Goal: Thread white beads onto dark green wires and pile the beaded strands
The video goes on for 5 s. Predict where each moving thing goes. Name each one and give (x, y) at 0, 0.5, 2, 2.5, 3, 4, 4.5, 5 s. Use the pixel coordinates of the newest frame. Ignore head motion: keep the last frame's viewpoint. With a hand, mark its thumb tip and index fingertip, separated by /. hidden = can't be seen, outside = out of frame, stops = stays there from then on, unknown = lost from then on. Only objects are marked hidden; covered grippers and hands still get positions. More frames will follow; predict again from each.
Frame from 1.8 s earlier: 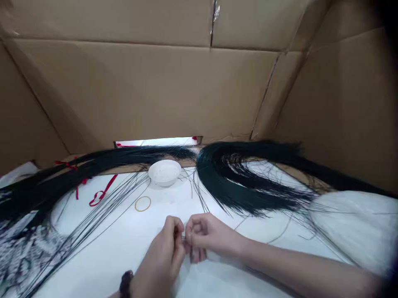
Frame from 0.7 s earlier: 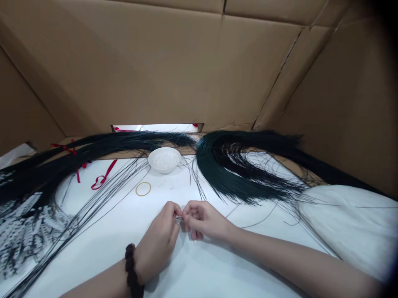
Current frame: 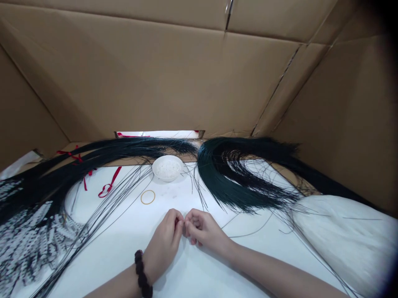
dark green wire with white beads: (184, 223) (183, 222) (198, 219) (192, 212) (196, 215) (193, 227) (192, 224) (193, 222)
left hand: (182, 220)/(183, 228) (179, 217)/(181, 224) (190, 217)/(198, 220) (186, 209)/(189, 213) (192, 212)/(194, 217) (189, 229)/(192, 235) (188, 220)/(187, 230) (186, 217)/(185, 226)

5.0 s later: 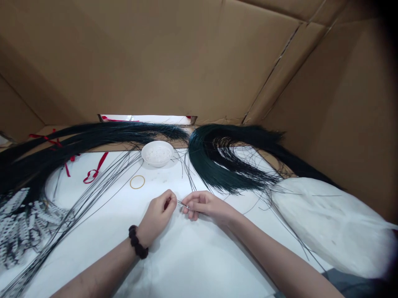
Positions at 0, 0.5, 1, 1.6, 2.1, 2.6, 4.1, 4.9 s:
dark green wire with white beads: (181, 204) (182, 207) (182, 207) (176, 199) (169, 193) (171, 192) (169, 189) (170, 187)
left hand: (175, 199)/(173, 207) (177, 203)/(177, 212) (178, 204)/(178, 211) (174, 198)/(172, 206) (167, 192)/(166, 198) (165, 195)/(168, 199) (152, 179)/(154, 184) (169, 184)/(170, 185)
right hand: (187, 205)/(182, 205) (185, 207)/(186, 209) (185, 205)/(185, 210) (178, 199)/(178, 201) (172, 191)/(169, 195) (173, 192)/(171, 198) (172, 187)/(172, 192) (173, 187)/(172, 191)

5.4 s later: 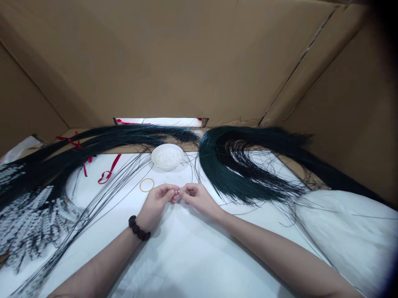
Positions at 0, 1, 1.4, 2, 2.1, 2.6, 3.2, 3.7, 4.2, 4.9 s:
dark green wire with white beads: (179, 194) (178, 194) (178, 196) (178, 196) (178, 196) (178, 195) (178, 195) (168, 175) (174, 172) (174, 175)
left hand: (177, 190)/(180, 190) (177, 193)/(176, 195) (178, 194)/(177, 196) (177, 194)/(177, 196) (177, 193)/(176, 196) (178, 193)/(177, 194) (177, 191)/(178, 192) (169, 170)/(168, 173) (171, 168)/(175, 168) (173, 171)/(176, 174)
right hand: (181, 195)/(179, 200) (181, 194)/(181, 198) (181, 195)/(178, 200) (180, 196)/(178, 200) (180, 196)/(178, 200) (181, 195)/(179, 199) (178, 196)/(176, 198) (172, 179)/(170, 183) (178, 173)/(176, 177) (178, 177)/(176, 180)

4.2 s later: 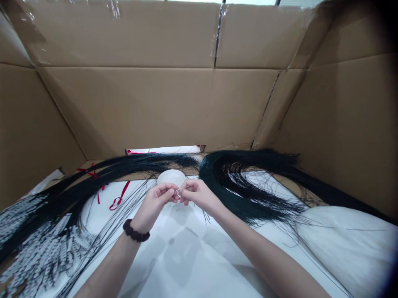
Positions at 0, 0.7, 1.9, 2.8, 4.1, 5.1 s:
left hand: (176, 189)/(179, 190) (177, 192)/(180, 194) (179, 192)/(181, 193) (181, 194)/(180, 199) (175, 196)/(181, 193) (170, 195)/(172, 192)

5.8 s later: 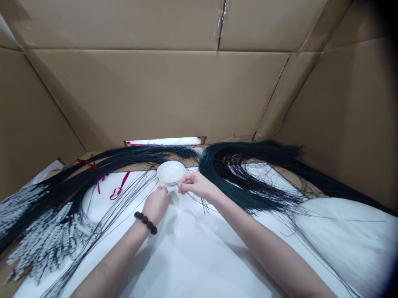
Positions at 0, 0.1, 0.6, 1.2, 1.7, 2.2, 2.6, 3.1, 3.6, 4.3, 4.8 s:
left hand: (167, 195)/(169, 197) (169, 196)/(170, 200) (170, 193)/(174, 196) (177, 183)/(180, 183) (178, 183)/(181, 183) (179, 185)/(182, 184) stops

